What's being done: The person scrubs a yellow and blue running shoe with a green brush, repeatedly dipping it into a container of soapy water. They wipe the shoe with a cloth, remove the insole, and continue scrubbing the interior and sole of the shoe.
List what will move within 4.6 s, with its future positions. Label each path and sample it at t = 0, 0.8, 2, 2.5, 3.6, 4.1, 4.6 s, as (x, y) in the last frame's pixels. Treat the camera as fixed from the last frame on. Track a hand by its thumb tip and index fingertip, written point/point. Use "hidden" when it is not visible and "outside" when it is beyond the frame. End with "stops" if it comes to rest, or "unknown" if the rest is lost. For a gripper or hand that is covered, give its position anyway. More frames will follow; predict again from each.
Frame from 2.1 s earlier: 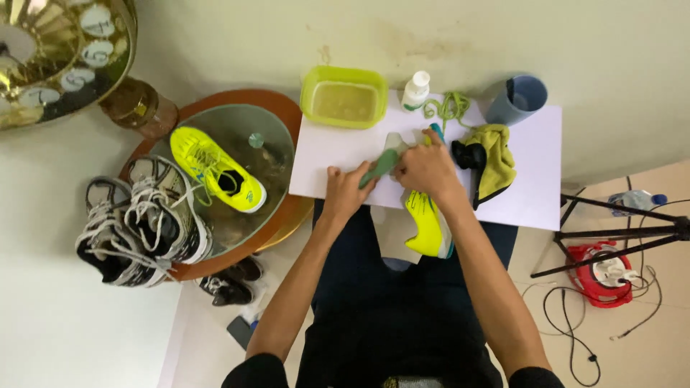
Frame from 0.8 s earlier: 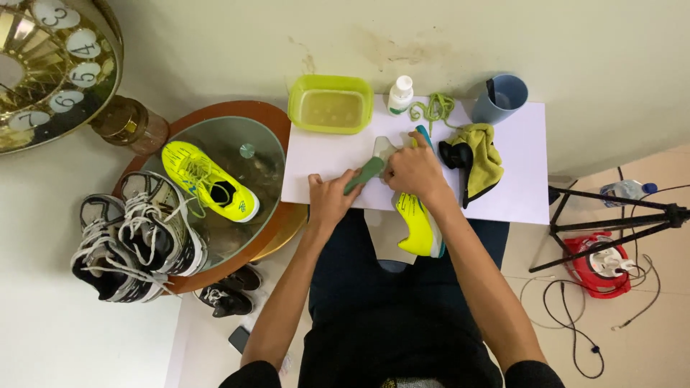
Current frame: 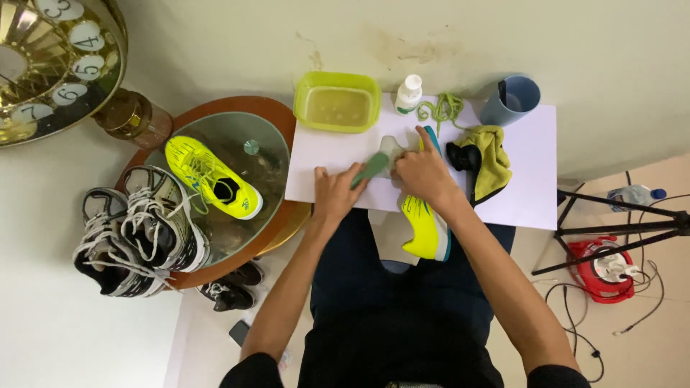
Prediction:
green scrub brush: (369, 170) (371, 167) (387, 181) (378, 172) (387, 182) (385, 178) (386, 185)
left hand: (367, 178)/(362, 174) (378, 175)/(365, 167) (394, 192)/(382, 190) (383, 185)/(371, 177) (394, 191)/(381, 188) (389, 190)/(378, 184) (393, 195)/(381, 193)
right hand: (405, 183)/(404, 173) (398, 159)/(398, 158) (403, 158)/(400, 157) (403, 165)/(397, 143) stops

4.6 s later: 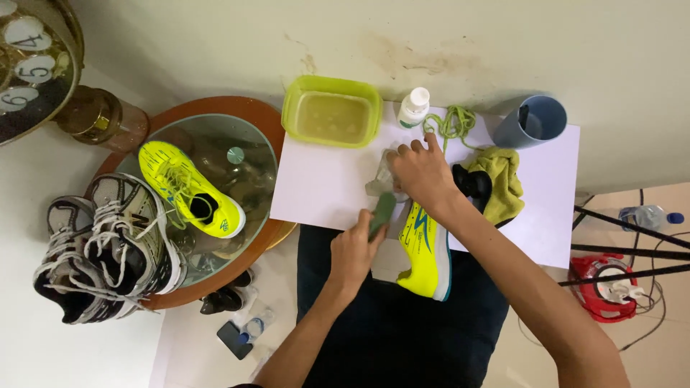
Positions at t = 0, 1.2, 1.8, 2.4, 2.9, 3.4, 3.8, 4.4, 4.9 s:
green scrub brush: (381, 216) (375, 196) (365, 187) (336, 112) (332, 109) (353, 163) (372, 195) (365, 198) (375, 203)
left hand: (388, 228)/(374, 224) (384, 205)/(369, 200) (371, 200)/(359, 195) (329, 121)/(334, 111) (309, 126)/(314, 105) (351, 178)/(344, 162) (369, 207)/(363, 201) (363, 207)/(355, 205) (371, 215)/(366, 212)

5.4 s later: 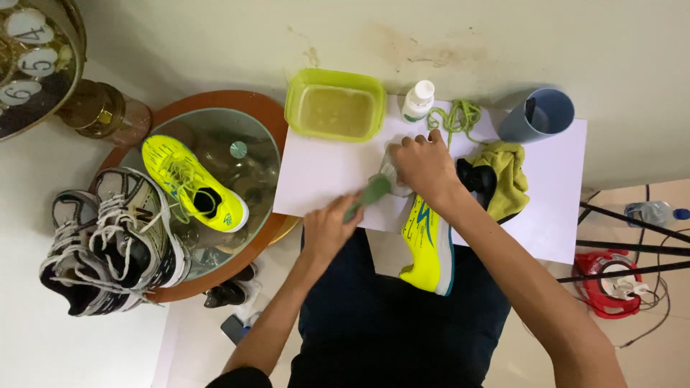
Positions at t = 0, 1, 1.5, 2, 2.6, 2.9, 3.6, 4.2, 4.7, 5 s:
green scrub brush: (368, 197) (384, 196) (373, 187) (384, 197) (369, 183) (367, 188) (365, 185) (372, 196) (367, 179) (364, 190)
left hand: (369, 210)/(358, 203) (379, 209)/(372, 204) (368, 199)/(362, 195) (380, 210)/(376, 205) (366, 192)/(360, 189) (363, 197)/(359, 193) (361, 196)/(357, 188) (369, 209)/(364, 199) (365, 191)/(356, 184) (359, 199)/(351, 197)
right hand: (404, 179)/(401, 157) (403, 160)/(401, 158) (407, 159)/(406, 158) (402, 159)/(402, 158) (402, 168)/(405, 163) stops

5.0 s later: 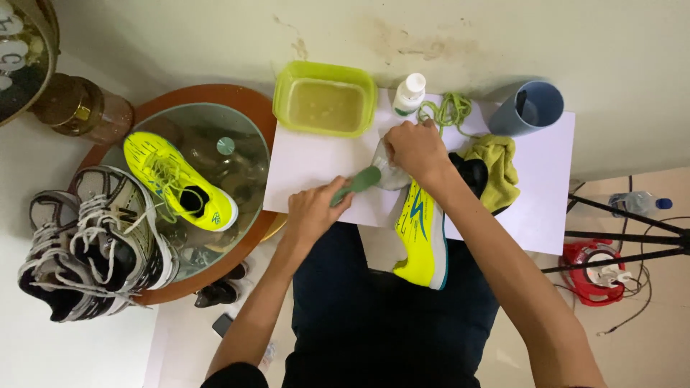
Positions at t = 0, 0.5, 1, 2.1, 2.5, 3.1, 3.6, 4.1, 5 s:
green scrub brush: (356, 185) (355, 185) (359, 175) (373, 189) (376, 178) (375, 194) stops
left hand: (351, 195)/(343, 192) (351, 195)/(345, 191) (357, 190)/(352, 172) (366, 205)/(366, 194) (370, 194)/(369, 187) (366, 211)/(367, 209) (369, 215)/(369, 197) (367, 212)/(367, 196) (373, 204)/(368, 197)
right hand: (392, 162)/(396, 159) (407, 179)/(412, 147) (406, 172)/(406, 171) (413, 167)/(417, 134) (412, 168)/(418, 131) (411, 168)/(416, 133) stops

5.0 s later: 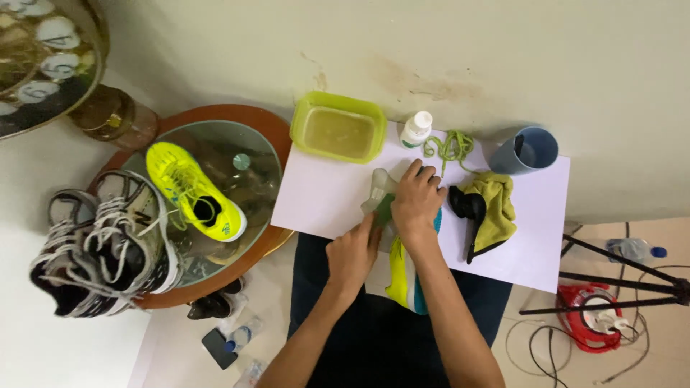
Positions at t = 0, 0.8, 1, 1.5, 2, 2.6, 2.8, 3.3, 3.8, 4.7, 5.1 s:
green scrub brush: (381, 214) (390, 181) (381, 215) (376, 219) (366, 184) (370, 194) (373, 194) (380, 196) (377, 195) (339, 188) (342, 186)
yellow and blue running shoe without laces: (412, 240) (412, 241) (413, 241) (413, 241) (416, 242) (416, 242) (416, 241) (413, 242) (413, 242) (424, 247) (425, 249)
left hand: (378, 227)/(373, 221) (383, 195)/(383, 184) (374, 228)/(372, 224) (370, 228)/(366, 231) (367, 192)/(363, 186) (369, 204)/(366, 194) (373, 205)/(369, 196) (380, 210)/(376, 201) (374, 206)/(371, 197) (336, 199)/(333, 183) (343, 203)/(339, 182)
right hand: (411, 196)/(421, 165) (415, 183)/(420, 164) (403, 205)/(420, 165) (409, 201)/(420, 165) (407, 200)/(420, 164) (408, 200)/(417, 167) (410, 201)/(418, 168) (408, 198)/(415, 169) (408, 202)/(415, 168) (427, 203)/(428, 167) (425, 207)/(437, 172)

